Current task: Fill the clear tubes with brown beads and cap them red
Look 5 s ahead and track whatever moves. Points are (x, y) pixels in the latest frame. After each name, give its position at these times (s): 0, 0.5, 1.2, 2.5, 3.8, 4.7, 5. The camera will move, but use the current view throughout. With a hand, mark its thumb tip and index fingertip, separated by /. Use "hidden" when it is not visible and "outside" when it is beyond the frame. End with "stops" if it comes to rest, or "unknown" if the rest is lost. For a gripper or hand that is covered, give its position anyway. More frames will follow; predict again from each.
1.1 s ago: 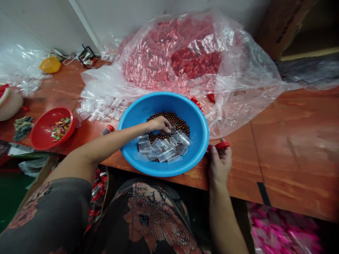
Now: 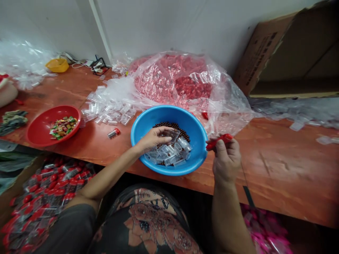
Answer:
clear tubes with brown beads: (172, 135) (167, 142) (164, 142) (167, 150) (154, 140) (163, 145) (169, 150)
red caps: (219, 142) (179, 138) (182, 133) (172, 143) (160, 129) (171, 136) (172, 140)
left hand: (173, 141)/(177, 132) (169, 148)/(173, 139) (166, 146)/(169, 139) (164, 133)/(172, 133) (150, 122)/(163, 129) (162, 128)/(172, 136) (167, 131)/(178, 135)
right hand: (219, 141)/(219, 138) (175, 143)/(175, 135) (179, 135)/(177, 127) (167, 153)/(173, 139) (170, 142)/(169, 143) (190, 133)/(186, 128) (163, 156)/(172, 130)

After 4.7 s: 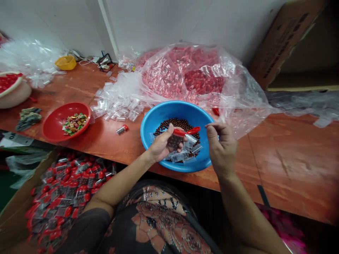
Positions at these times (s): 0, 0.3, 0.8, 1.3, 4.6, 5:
clear tubes with brown beads: (175, 141) (181, 146) (175, 150) hidden hidden hidden
red caps: (183, 132) (184, 136) (176, 142) hidden hidden hidden
clear tubes with brown beads: hidden hidden hidden hidden (187, 130) (194, 126)
red caps: hidden hidden hidden hidden (214, 123) (234, 120)
left hand: (174, 123)/(184, 132) (180, 126)/(190, 131) (178, 131)/(184, 128) (133, 127)/(133, 126) (189, 133)/(190, 129) (192, 130)/(194, 123)
right hand: (205, 128)/(200, 123) (174, 152)/(184, 126) (167, 154)/(171, 136) (223, 128)/(225, 121) (211, 124)/(211, 121) (226, 126)/(230, 121)

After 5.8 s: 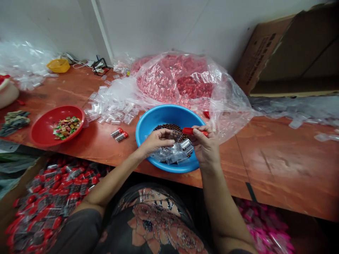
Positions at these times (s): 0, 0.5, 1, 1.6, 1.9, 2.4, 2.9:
clear tubes with brown beads: (174, 136) (174, 139) (171, 139) (170, 141) (171, 142) (173, 146) (172, 149)
red caps: (193, 132) (184, 135) (193, 133) (177, 136) (178, 136) (177, 139) (174, 143)
left hand: (176, 143)/(176, 135) (175, 145)/(175, 135) (172, 140)/(173, 135) (173, 145)/(176, 137) (173, 146)/(177, 139) (175, 140)/(176, 139) (165, 131)/(174, 130)
right hand: (193, 130)/(198, 130) (184, 141)/(182, 133) (191, 136)/(189, 128) (180, 138)/(173, 132) (182, 140)/(175, 131) (169, 153)/(173, 135) (170, 155)/(176, 138)

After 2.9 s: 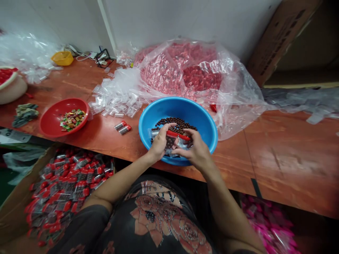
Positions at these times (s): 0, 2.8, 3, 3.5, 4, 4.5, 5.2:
clear tubes with brown beads: hidden (168, 132) (167, 128) (167, 126) (183, 127) (191, 121) (177, 131)
red caps: hidden hidden (217, 116) (226, 122) (236, 139) (227, 132) (184, 126)
left hand: (169, 123)/(178, 123) (169, 138)/(168, 133) (167, 129)/(172, 127) (169, 127)/(170, 125) (186, 130)/(186, 127) (189, 122)/(190, 119) (178, 136)/(182, 129)
right hand: (173, 147)/(179, 131) (203, 113)/(203, 114) (211, 115)/(212, 114) (224, 128)/(226, 122) (241, 134)/(230, 132) (227, 130)/(223, 126) (186, 128)/(185, 121)

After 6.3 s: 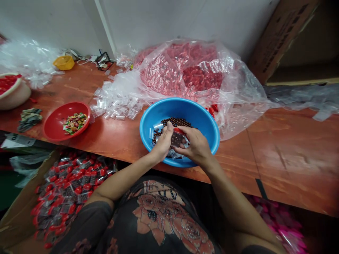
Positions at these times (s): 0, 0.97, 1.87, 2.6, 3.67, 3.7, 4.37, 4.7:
clear tubes with brown beads: hidden hidden hidden (165, 127) (193, 119) (192, 118) (171, 126) (173, 132)
red caps: hidden hidden hidden (223, 120) (234, 124) (232, 123) (192, 121) (190, 125)
left hand: (170, 120)/(180, 128) (176, 122)/(183, 135) (140, 116)/(140, 117) (166, 128)/(168, 125) (193, 125)/(195, 116) (193, 124)/(195, 115) (174, 126)/(177, 123) (174, 130)/(178, 129)

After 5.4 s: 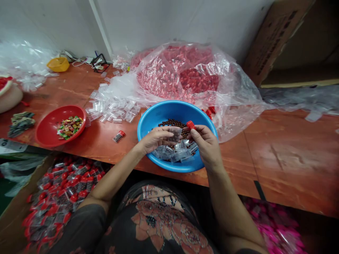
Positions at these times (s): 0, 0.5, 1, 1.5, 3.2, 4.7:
clear tubes with brown beads: (175, 133) (175, 138) (175, 137) (174, 139) (157, 135) (168, 142)
red caps: (190, 126) (181, 131) (190, 129) (181, 130) (163, 127) (178, 131)
left hand: (174, 135)/(181, 129) (178, 143)/(183, 136) (173, 132)/(180, 131) (177, 135)/(182, 135) (154, 119)/(168, 123) (169, 127)/(177, 124)
right hand: (192, 129)/(190, 128) (182, 135)/(179, 127) (190, 130)/(188, 124) (185, 129)/(180, 130) (176, 132)/(179, 133) (183, 137)/(179, 129)

